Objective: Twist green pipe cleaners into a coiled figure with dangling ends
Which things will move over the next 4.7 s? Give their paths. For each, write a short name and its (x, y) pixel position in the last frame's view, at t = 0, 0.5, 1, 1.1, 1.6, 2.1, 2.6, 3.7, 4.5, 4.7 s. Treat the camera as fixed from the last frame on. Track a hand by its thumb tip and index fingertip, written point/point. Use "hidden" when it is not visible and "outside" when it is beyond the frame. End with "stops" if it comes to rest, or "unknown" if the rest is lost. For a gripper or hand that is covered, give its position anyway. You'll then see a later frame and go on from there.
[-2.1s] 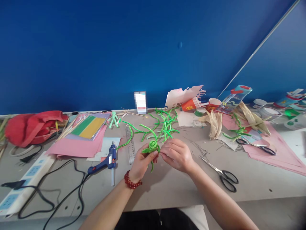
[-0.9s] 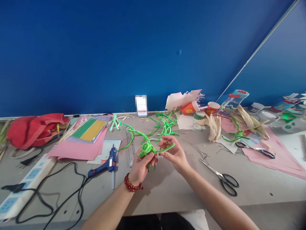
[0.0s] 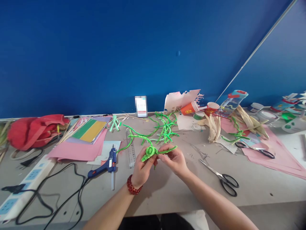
coiled green pipe cleaner figure: (152, 152) (151, 152) (154, 152) (153, 153) (151, 152) (153, 154) (151, 155) (148, 153) (147, 149) (151, 150)
left hand: (155, 154)/(155, 157) (155, 153)/(154, 158) (158, 154)/(158, 158) (158, 156)/(159, 157) (156, 156)/(152, 165) (159, 157)/(156, 162) (158, 158)/(157, 160) (155, 152)/(151, 157) (152, 149)/(149, 154) (155, 151)/(152, 156)
right hand: (160, 155)/(160, 155) (159, 156)/(159, 158) (161, 157)/(157, 143) (161, 155)/(157, 145) (160, 152)/(157, 150) (162, 151)/(160, 149) (163, 158)/(157, 155) stops

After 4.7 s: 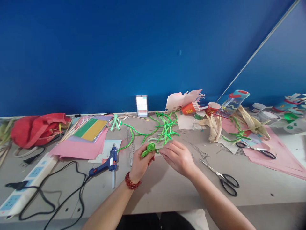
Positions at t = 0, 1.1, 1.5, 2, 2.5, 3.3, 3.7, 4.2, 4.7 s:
coiled green pipe cleaner figure: (151, 149) (151, 156) (149, 149) stops
left hand: (155, 150)/(152, 155) (157, 156)/(155, 160) (156, 150)/(153, 154) (157, 153)/(158, 151) (156, 152)/(156, 152) stops

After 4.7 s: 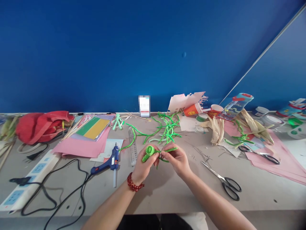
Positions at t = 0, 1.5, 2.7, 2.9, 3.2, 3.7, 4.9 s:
coiled green pipe cleaner figure: (151, 151) (155, 157) (156, 159) (150, 155) (146, 150) (151, 153) (147, 155)
left hand: (158, 152)/(157, 153) (161, 160)/(161, 159) (161, 160)/(162, 160) (157, 157)/(158, 157) (152, 149)/(153, 150) (156, 151)/(155, 153) (155, 157)/(155, 156)
right hand: (163, 153)/(164, 154) (166, 150)/(169, 153) (165, 150)/(168, 154) (163, 153)/(166, 158) (159, 154)/(159, 159) (166, 153)/(164, 157) (159, 152)/(161, 151)

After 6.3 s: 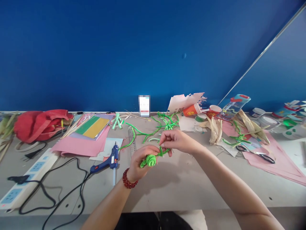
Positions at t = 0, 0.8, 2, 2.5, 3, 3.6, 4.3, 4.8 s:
coiled green pipe cleaner figure: (152, 160) (145, 153) (146, 149) (146, 151) (143, 147) (139, 146) (149, 155) (141, 152)
left hand: (156, 160)/(157, 158) (152, 151)/(152, 151) (153, 149)/(153, 149) (154, 151)/(153, 150) (153, 148)/(153, 145) (149, 143)/(149, 145) (159, 154)/(160, 156) (150, 146)/(151, 148)
right hand: (161, 146)/(162, 146) (158, 149)/(160, 150) (157, 148)/(157, 148) (158, 149)/(157, 152) (155, 148)/(155, 151) (156, 151)/(152, 151) (161, 147)/(166, 152) (153, 149)/(156, 158)

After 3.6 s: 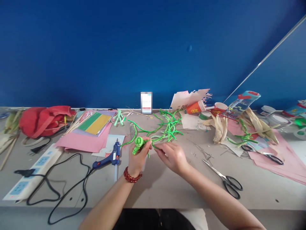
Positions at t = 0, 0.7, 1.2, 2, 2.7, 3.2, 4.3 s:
coiled green pipe cleaner figure: (140, 143) (150, 153) (142, 150) (151, 155) (142, 152) (141, 147) (151, 158)
left hand: (150, 141)/(151, 143) (160, 152)/(161, 154) (152, 144)/(152, 145) (160, 153)/(161, 153) (153, 146)/(154, 149) (151, 144)/(152, 144) (157, 151)/(159, 150)
right hand: (158, 149)/(153, 149) (163, 145)/(168, 151) (154, 148)/(157, 156) (165, 143)/(167, 149) (157, 147)/(159, 152) (158, 148)/(159, 151) (159, 145)/(161, 150)

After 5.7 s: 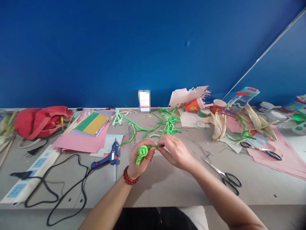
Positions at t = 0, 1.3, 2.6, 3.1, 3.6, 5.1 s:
coiled green pipe cleaner figure: (143, 151) (148, 139) (142, 143) (141, 144) (140, 144) (142, 143)
left hand: (154, 148)/(155, 149) (151, 143)/(151, 138) (150, 144)/(149, 135) (152, 146)/(152, 144) (151, 144)/(151, 144) (153, 145)/(150, 141)
right hand: (159, 147)/(158, 149) (162, 141)/(162, 141) (158, 145)/(158, 145) (155, 148)/(156, 146) (159, 145)/(157, 144) (159, 145)/(153, 144)

